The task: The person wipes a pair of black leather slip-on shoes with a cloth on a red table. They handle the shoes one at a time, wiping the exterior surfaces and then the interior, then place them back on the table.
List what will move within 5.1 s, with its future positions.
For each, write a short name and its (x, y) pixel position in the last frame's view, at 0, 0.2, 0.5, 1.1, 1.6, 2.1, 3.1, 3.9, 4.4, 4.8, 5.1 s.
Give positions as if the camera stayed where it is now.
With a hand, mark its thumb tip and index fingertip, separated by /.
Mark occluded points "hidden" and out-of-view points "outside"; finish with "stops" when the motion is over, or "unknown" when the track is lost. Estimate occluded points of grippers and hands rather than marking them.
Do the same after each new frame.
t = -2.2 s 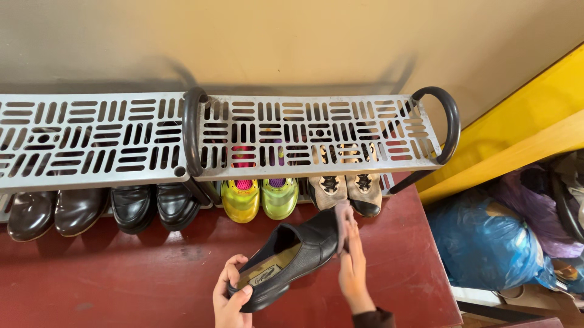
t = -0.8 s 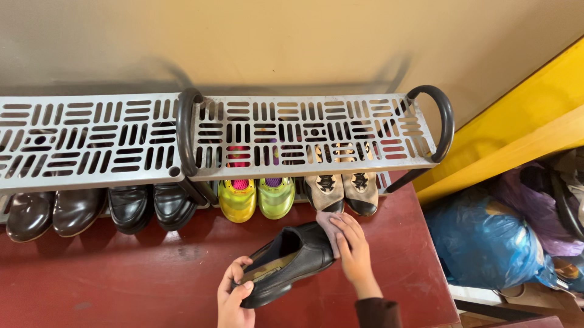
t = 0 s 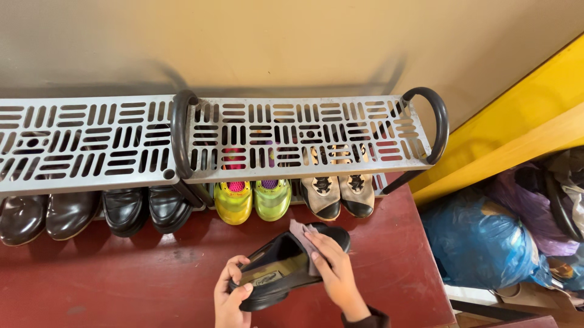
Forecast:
black leather slip-on shoe: (288, 265) (282, 267) (296, 258) (296, 255) (294, 253) (297, 250) (288, 273) (312, 260) (302, 256) (305, 262) (318, 261)
pinkish-gray wiping cloth: (305, 241) (318, 240) (292, 251) (265, 270) (256, 271) (278, 258) (326, 237) (334, 230) (328, 252) (327, 228) (334, 258)
left hand: (248, 288)/(236, 284) (237, 288)/(226, 286) (255, 283)/(246, 283) (243, 295)/(256, 275) (225, 283)/(249, 275) (255, 278)/(246, 280) (250, 293)/(235, 297) (257, 256)/(263, 262) (286, 290)/(283, 259) (302, 303)/(292, 269) (313, 308)/(303, 273)
right hand: (316, 255)/(309, 238) (330, 254)/(324, 233) (291, 284)/(289, 260) (271, 305)/(266, 282) (263, 308)/(254, 287) (281, 295)/(281, 270) (338, 248)/(329, 234) (336, 247)/(338, 228) (329, 272)/(336, 256) (319, 255)/(333, 224) (325, 278)/(336, 249)

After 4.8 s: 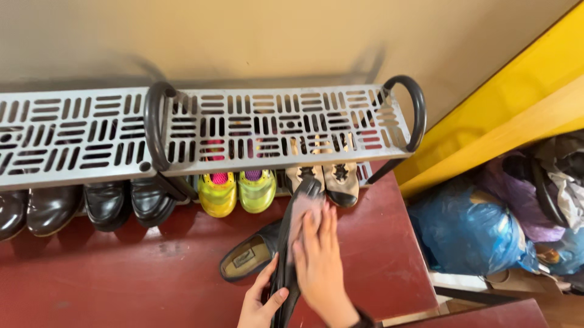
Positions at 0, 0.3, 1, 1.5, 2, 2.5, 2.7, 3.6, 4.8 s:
black leather slip-on shoe: (290, 251) (302, 249) (311, 258) (318, 252) (315, 249) (313, 249) (313, 249) (311, 251) (308, 244)
pinkish-gray wiping cloth: (306, 215) (314, 244) (344, 197) (352, 197) (348, 202) (342, 210) (344, 206) (344, 191) (328, 217)
left hand: (287, 292)/(278, 259) (298, 295)/(288, 262) (306, 305)/(297, 270) (308, 306)/(300, 270) (310, 304)/(301, 268) (310, 303)/(301, 266) (308, 303)/(299, 266) (300, 304)/(294, 266) (297, 299)/(294, 261)
right hand: (299, 242)/(311, 210) (306, 264)/(315, 235) (343, 210)/(353, 185) (351, 212)/(356, 189) (347, 216)/(359, 188) (335, 227)/(355, 195) (328, 232)/(353, 196) (337, 210)/(350, 181) (309, 242)/(324, 209)

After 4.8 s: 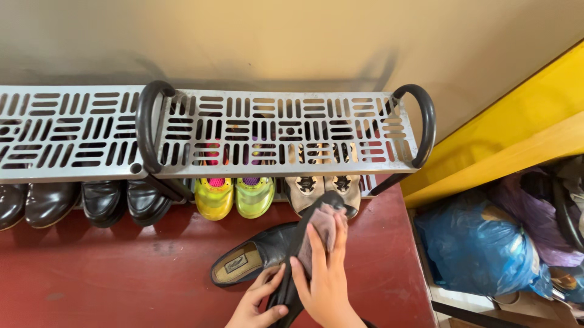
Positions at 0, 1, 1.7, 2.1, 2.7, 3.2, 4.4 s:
black leather slip-on shoe: (302, 255) (293, 240) (284, 240) (287, 245) (293, 249) (300, 250) (309, 262)
pinkish-gray wiping cloth: (320, 232) (290, 262) (300, 251) (295, 270) (295, 286) (315, 277) (334, 224)
left hand: (286, 312)/(286, 271) (281, 293)/(276, 264) (277, 288)/(270, 258) (277, 289)/(272, 260) (280, 294)/(275, 262) (292, 303)/(287, 271) (290, 306)/(289, 274)
right hand: (300, 256)/(317, 224) (278, 295)/(274, 269) (286, 293)/(292, 264) (287, 306)/(292, 279) (283, 320)/(286, 290) (296, 300)/(310, 266) (322, 242)/(334, 211)

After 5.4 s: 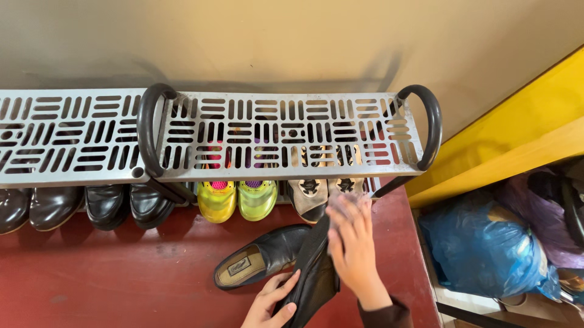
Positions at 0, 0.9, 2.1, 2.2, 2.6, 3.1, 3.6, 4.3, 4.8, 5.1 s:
black leather slip-on shoe: (316, 269) (318, 268) (312, 262) (311, 261) (312, 261) (313, 263) (310, 259) (302, 260) (295, 258) (276, 255)
pinkish-gray wiping cloth: (346, 210) (343, 220) (336, 235) (336, 228) (335, 243) (343, 238) (321, 260) (322, 253) (314, 268) (287, 301)
left hand: (293, 307)/(298, 277) (295, 308)/(300, 279) (298, 314)/(301, 281) (295, 313)/(297, 282) (299, 311)/(301, 281) (297, 313)/(300, 283) (293, 306)/(295, 279) (294, 308)/(295, 279) (287, 307)/(283, 277) (269, 298)/(260, 270)
right hand: (330, 231)/(326, 210) (335, 230)/(331, 211) (320, 257)/(345, 226) (321, 254)/(340, 224) (311, 267)/(330, 238) (318, 261)/(336, 231) (290, 288)/(302, 256) (313, 278)/(314, 251) (309, 285)/(309, 261) (288, 319)/(289, 287)

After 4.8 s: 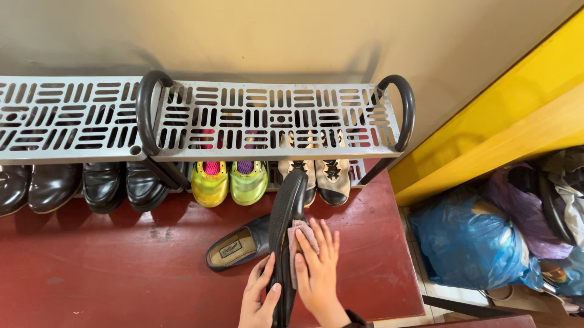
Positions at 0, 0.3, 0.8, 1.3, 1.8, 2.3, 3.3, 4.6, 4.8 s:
black leather slip-on shoe: (285, 241) (266, 237) (258, 240) (265, 234) (282, 239) (294, 252) (295, 243) (293, 259) (288, 257)
pinkish-gray wiping cloth: (302, 246) (276, 278) (274, 286) (270, 256) (288, 231) (310, 206) (315, 231) (317, 248) (316, 258)
left hand: (277, 286)/(273, 258) (259, 278)/(251, 252) (255, 278)/(248, 253) (262, 277)/(258, 255) (273, 288)/(271, 259) (276, 291)/(279, 261) (271, 276)/(275, 251) (277, 288)/(272, 263) (273, 282)/(272, 264)
right hand: (297, 262)/(297, 240) (277, 295)/(279, 266) (271, 301)/(278, 278) (260, 292)/(257, 267) (282, 258)/(282, 231) (301, 229)/(311, 198) (318, 229)/(314, 211) (321, 265)/(321, 237) (314, 277)/(319, 251)

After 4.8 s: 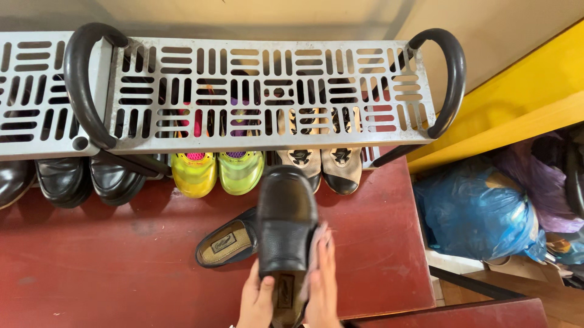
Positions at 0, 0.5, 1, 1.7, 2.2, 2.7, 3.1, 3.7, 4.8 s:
black leather slip-on shoe: (286, 244) (266, 244) (246, 244) (270, 251) (278, 257) (285, 264) (313, 246) (398, 256) (409, 249)
pinkish-gray wiping cloth: (318, 252) (300, 270) (282, 278) (301, 242) (309, 221) (313, 204) (339, 275) (425, 275) (368, 249)
left hand: (270, 275)/(268, 251) (253, 281)/(254, 255) (230, 279)/(241, 261) (252, 280)/(258, 262) (260, 287)/(263, 263) (269, 290)/(268, 260) (297, 272)/(292, 244) (378, 288)/(372, 257) (282, 252)/(273, 222)
right hand: (314, 275)/(321, 243) (301, 289)/(310, 257) (285, 303)/(289, 271) (295, 270)/(297, 239) (300, 255)/(296, 227) (302, 236)/(296, 210) (325, 288)/(351, 250) (416, 281)/(421, 260) (376, 252)/(378, 230)

